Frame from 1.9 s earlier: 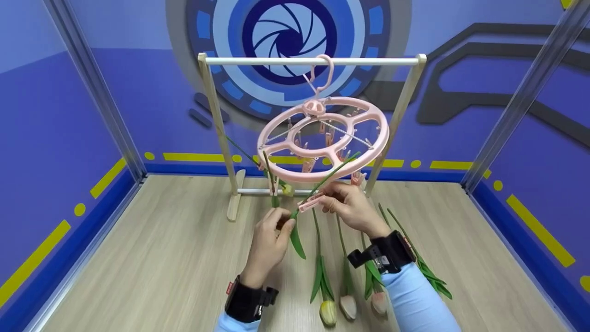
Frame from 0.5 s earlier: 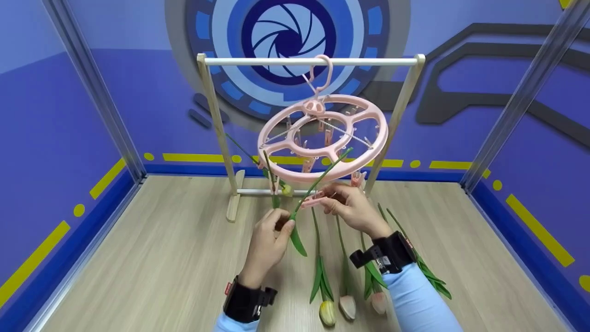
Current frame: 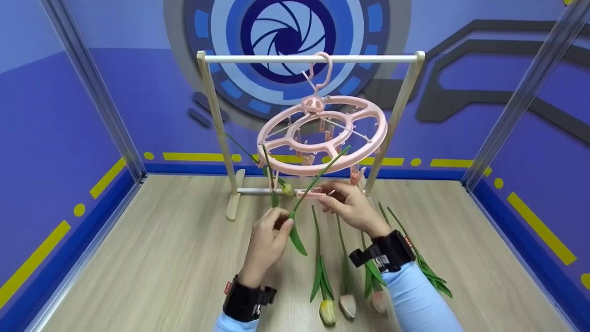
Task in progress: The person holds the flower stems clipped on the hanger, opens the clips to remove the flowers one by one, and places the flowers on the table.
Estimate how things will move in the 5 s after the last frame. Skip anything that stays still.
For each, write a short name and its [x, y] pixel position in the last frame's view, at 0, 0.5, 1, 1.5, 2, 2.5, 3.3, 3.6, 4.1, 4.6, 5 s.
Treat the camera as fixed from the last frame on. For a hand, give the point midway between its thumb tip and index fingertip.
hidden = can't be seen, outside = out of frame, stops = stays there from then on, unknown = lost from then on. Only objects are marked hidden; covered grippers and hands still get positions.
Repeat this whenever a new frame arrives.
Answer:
white tulip: [291, 216] [290, 216] [290, 218] [286, 223] [284, 228] [288, 233] [291, 239] [291, 242] [291, 248] [289, 255] [286, 257]
left hand: [297, 222] [296, 222] [295, 224] [291, 229] [289, 235] [292, 240] [295, 247] [296, 250] [296, 255] [293, 261] [290, 263]
right hand: [320, 197] [320, 195] [330, 196] [347, 206] [360, 219] [362, 224] [354, 228] stops

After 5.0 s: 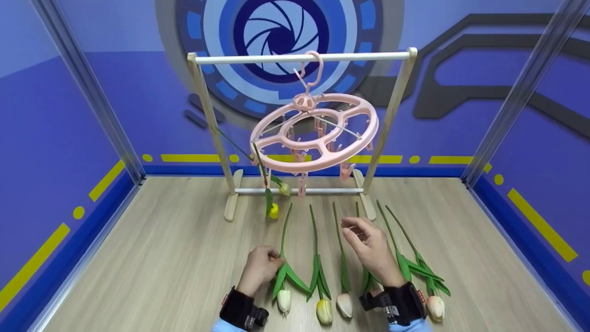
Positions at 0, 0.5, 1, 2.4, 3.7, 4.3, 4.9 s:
yellow tulip: [267, 187] [267, 187] [267, 187] [267, 187] [268, 188] [272, 202] [281, 216]
left hand: [286, 263] [285, 265] [283, 263] [274, 218] [276, 188] [280, 199] [289, 217]
right hand: [346, 229] [338, 234] [332, 240] [330, 239] [310, 209] [309, 213] [312, 220]

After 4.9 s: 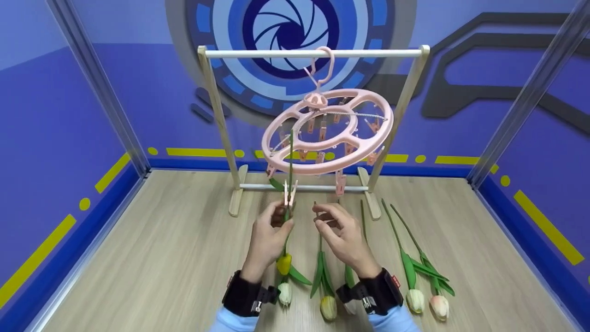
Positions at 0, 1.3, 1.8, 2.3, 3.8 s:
right hand: [318, 217] [298, 186] [296, 188] [297, 189] [299, 194]

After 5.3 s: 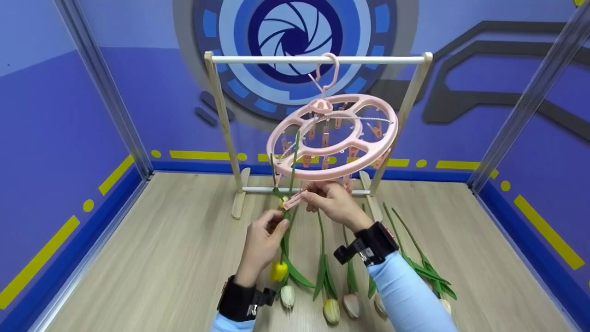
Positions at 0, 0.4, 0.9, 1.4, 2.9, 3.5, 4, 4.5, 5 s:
yellow tulip: [286, 219] [286, 218] [285, 218] [283, 218] [279, 218] [278, 220] [271, 222] [263, 224] [258, 224]
left hand: [292, 222] [292, 222] [292, 221] [290, 222] [286, 221] [285, 224] [278, 226] [268, 228] [263, 228]
right hand: [306, 200] [306, 200] [306, 199] [309, 200] [310, 199] [312, 196] [317, 200] [325, 211] [332, 220]

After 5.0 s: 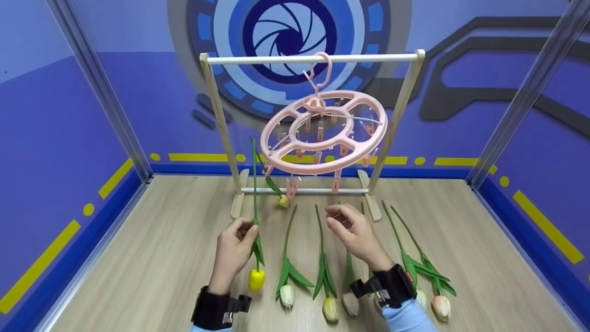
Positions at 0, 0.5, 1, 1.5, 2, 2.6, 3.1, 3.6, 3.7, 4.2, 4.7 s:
yellow tulip: [255, 224] [253, 224] [249, 226] [249, 229] [252, 236] [258, 243] [259, 247] stops
left hand: [261, 228] [257, 228] [254, 231] [255, 234] [256, 239] [261, 248] [259, 252] stops
right hand: [329, 218] [330, 228] [328, 232] [322, 234] [318, 237] [315, 240] stops

